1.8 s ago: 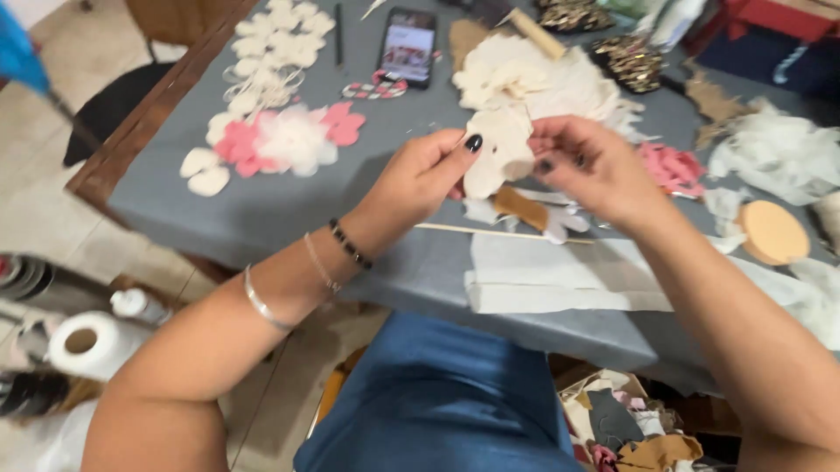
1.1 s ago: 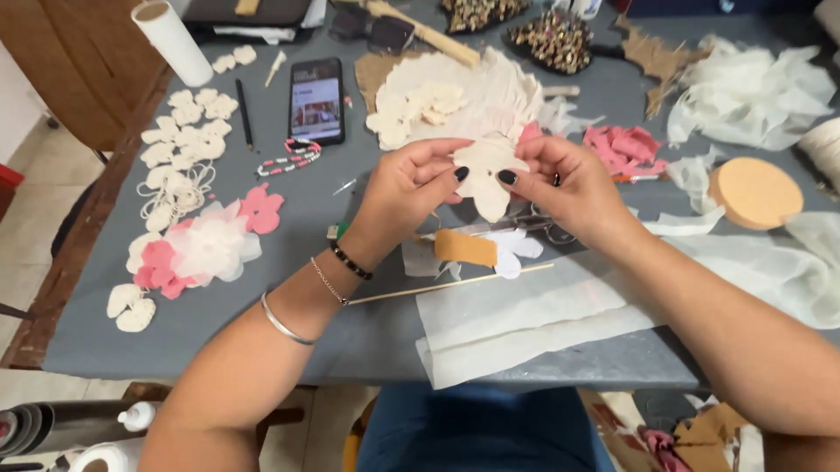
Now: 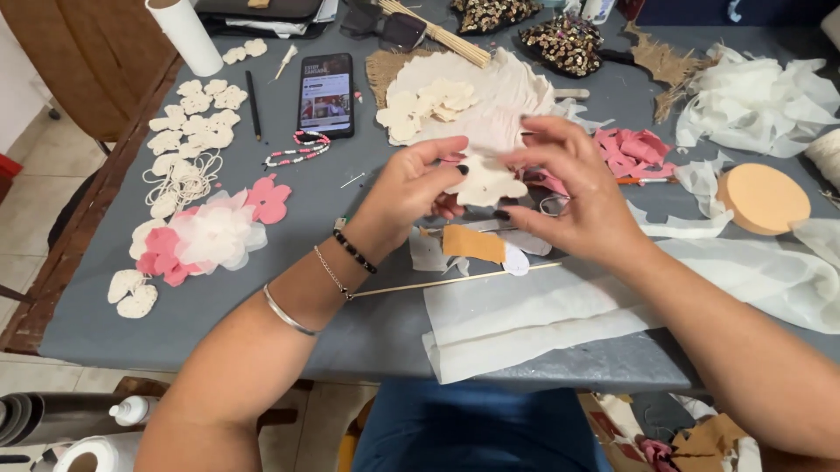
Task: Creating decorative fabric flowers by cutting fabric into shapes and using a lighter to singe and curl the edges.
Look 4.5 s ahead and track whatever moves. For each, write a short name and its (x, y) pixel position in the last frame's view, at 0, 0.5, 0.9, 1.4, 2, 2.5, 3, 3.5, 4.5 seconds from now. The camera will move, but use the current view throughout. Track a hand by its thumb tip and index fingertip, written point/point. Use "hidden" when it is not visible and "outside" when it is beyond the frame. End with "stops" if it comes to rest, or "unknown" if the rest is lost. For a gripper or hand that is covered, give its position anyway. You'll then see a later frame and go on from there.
small cream fabric flower: (487, 181) (516, 152) (511, 162) (512, 176) (508, 184) (523, 184) (486, 169) (429, 280) (404, 234)
cream fabric flower with square hole: (408, 111) (408, 111) (408, 111) (408, 111) (408, 111) (408, 111) (408, 111) (408, 111) (445, 95)
left hand: (460, 171)/(466, 147) (457, 137)/(481, 144) (473, 160)/(498, 166) (487, 201)/(497, 173) (494, 205)/(496, 204) (495, 201)/(499, 196) (465, 200)/(467, 180) (393, 313)/(411, 278) (364, 277)/(379, 236)
right hand: (512, 202)/(508, 161) (525, 172)/(527, 168) (528, 182)/(526, 159) (519, 194)/(522, 179) (518, 202)/(521, 198) (521, 200)/(516, 193) (613, 111)/(615, 101) (719, 64)/(730, 71) (498, 47)/(522, 67)

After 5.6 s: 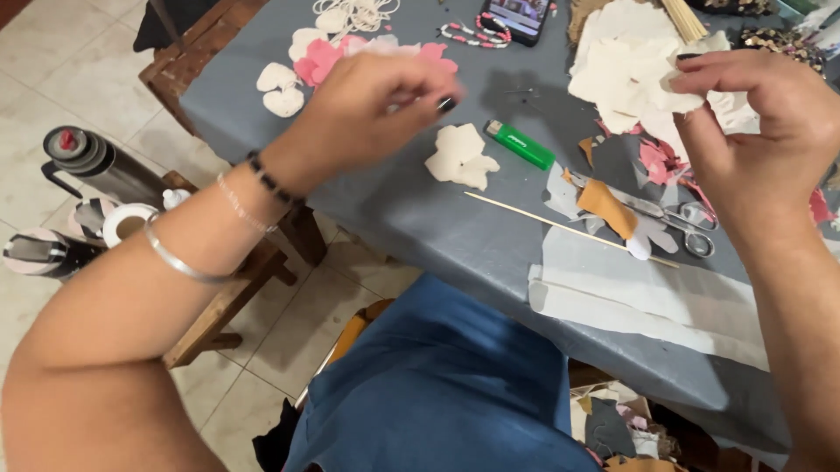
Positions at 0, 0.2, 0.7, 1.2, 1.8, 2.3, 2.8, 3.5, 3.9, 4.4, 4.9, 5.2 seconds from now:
cream fabric flower with square hole: (640, 79) (567, 75) (444, 71) (414, 123) (432, 307) (473, 332) (490, 350) (519, 334) (495, 342) (497, 361) (498, 377) (476, 370)
green lighter: (521, 144) (521, 144) (511, 139) (584, 101) (645, 319) (596, 316) (596, 337) (627, 357) (636, 346) (610, 351) (598, 374) (583, 388)
left hand: (443, 106)/(460, 101) (541, 89)/(534, 33) (420, 84)/(418, 36) (397, 149)/(418, 122) (430, 299)/(453, 271) (471, 317)/(473, 278) (445, 302)/(456, 305) (483, 361)/(494, 307) (477, 329)/(479, 329) (481, 348)/(482, 302) (487, 356)/(488, 311) (468, 339)/(469, 337)
right hand: (694, 90)/(681, 89) (646, 76)/(631, 84) (524, 156)/(532, 120) (587, 136)/(576, 45) (588, 328)/(609, 320) (529, 309)/(545, 284) (539, 317)/(553, 325) (573, 323)/(588, 328) (586, 325)/(588, 327) (554, 329)/(560, 331) (546, 353)/(540, 355) (538, 357)/(543, 357)

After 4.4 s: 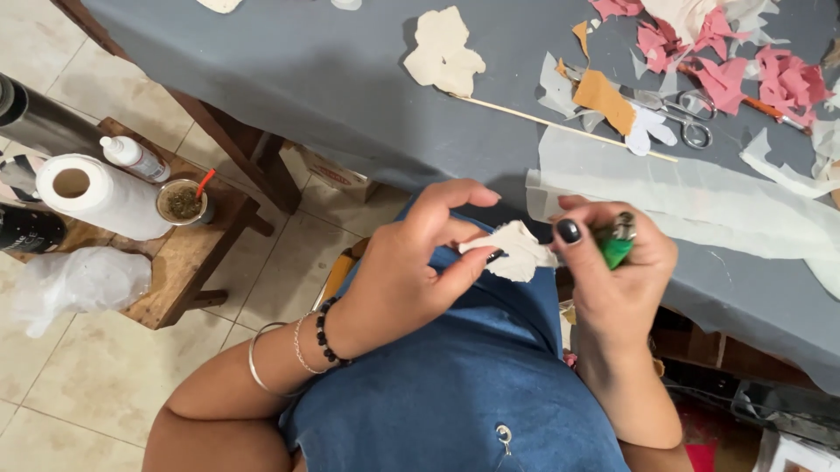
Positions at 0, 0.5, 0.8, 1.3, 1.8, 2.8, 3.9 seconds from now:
cream fabric flower with square hole: (512, 250) (515, 266) (492, 262) (475, 226) (334, 197) (381, 203) (456, 210)
green lighter: (617, 241) (606, 265) (589, 282) (580, 259) (456, 224) (508, 227) (525, 246)
left hand: (485, 252)/(483, 201) (492, 258)/(492, 208) (473, 240)/(473, 238) (447, 244)/(413, 208) (294, 223)/(289, 217) (348, 242)/(342, 198) (424, 243)/(430, 194)
right hand: (561, 222)/(566, 224) (555, 247)/(547, 252) (546, 253)/(550, 254) (535, 243)/(534, 247) (464, 241)/(464, 195) (526, 210)/(522, 207) (540, 237)/(548, 224)

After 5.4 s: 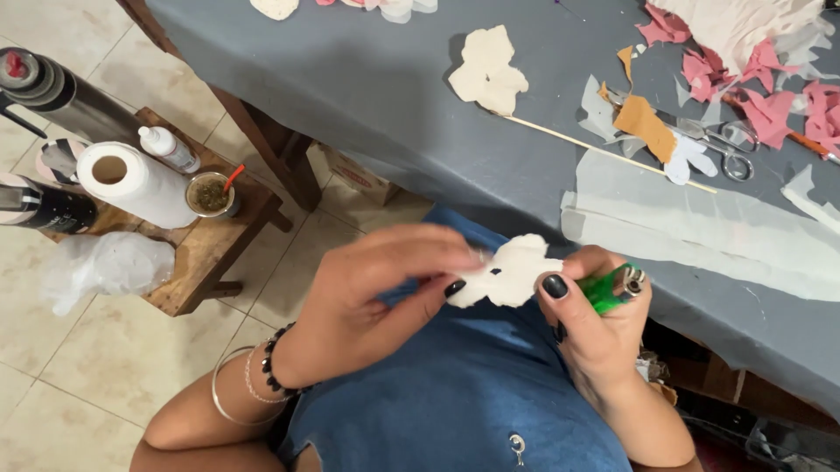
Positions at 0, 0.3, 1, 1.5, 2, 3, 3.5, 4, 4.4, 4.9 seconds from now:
cream fabric flower with square hole: (503, 271) (489, 249) (434, 212) (447, 231) (455, 233) (477, 252) (513, 219) (459, 200) (467, 204) (474, 210)
green lighter: (610, 288) (595, 276) (546, 265) (540, 267) (533, 279) (696, 301) (581, 270) (547, 262) (542, 255) (551, 248)
left hand: (449, 277)/(469, 251) (487, 283)/(475, 218) (413, 235)/(411, 220) (423, 247)/(413, 195) (428, 248)/(418, 196) (445, 265)/(438, 220) (471, 265)/(460, 205) (421, 243)/(413, 201) (430, 248)/(418, 207) (432, 251)/(424, 214)
right hand: (550, 277)/(562, 279) (545, 266)/(554, 266) (568, 261)/(554, 235) (544, 265)/(539, 247) (541, 270)/(530, 256) (658, 266)/(626, 280) (527, 259)/(542, 272) (565, 263)/(544, 223) (557, 247)/(560, 235) (547, 262)/(545, 244)

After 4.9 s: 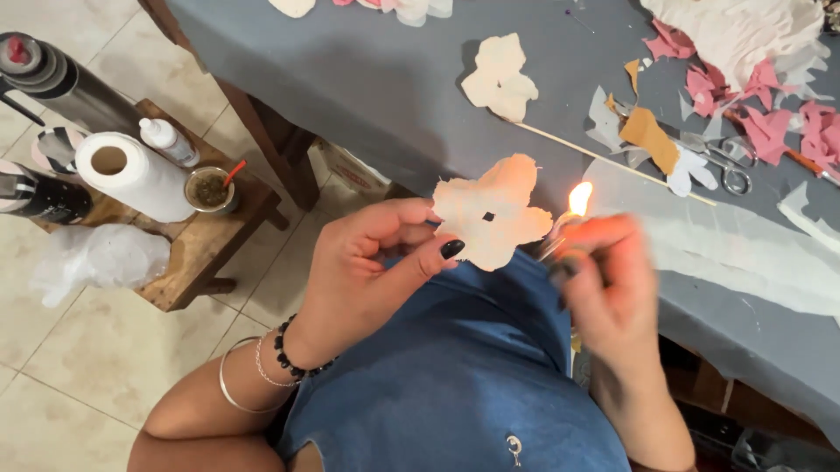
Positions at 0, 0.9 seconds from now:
cream fabric flower with square hole: (490, 215) (528, 279)
green lighter: (562, 256) (660, 310)
left hand: (447, 253)/(441, 217) (472, 308)/(473, 263)
right hand: (558, 269)/(556, 252) (628, 317)/(609, 283)

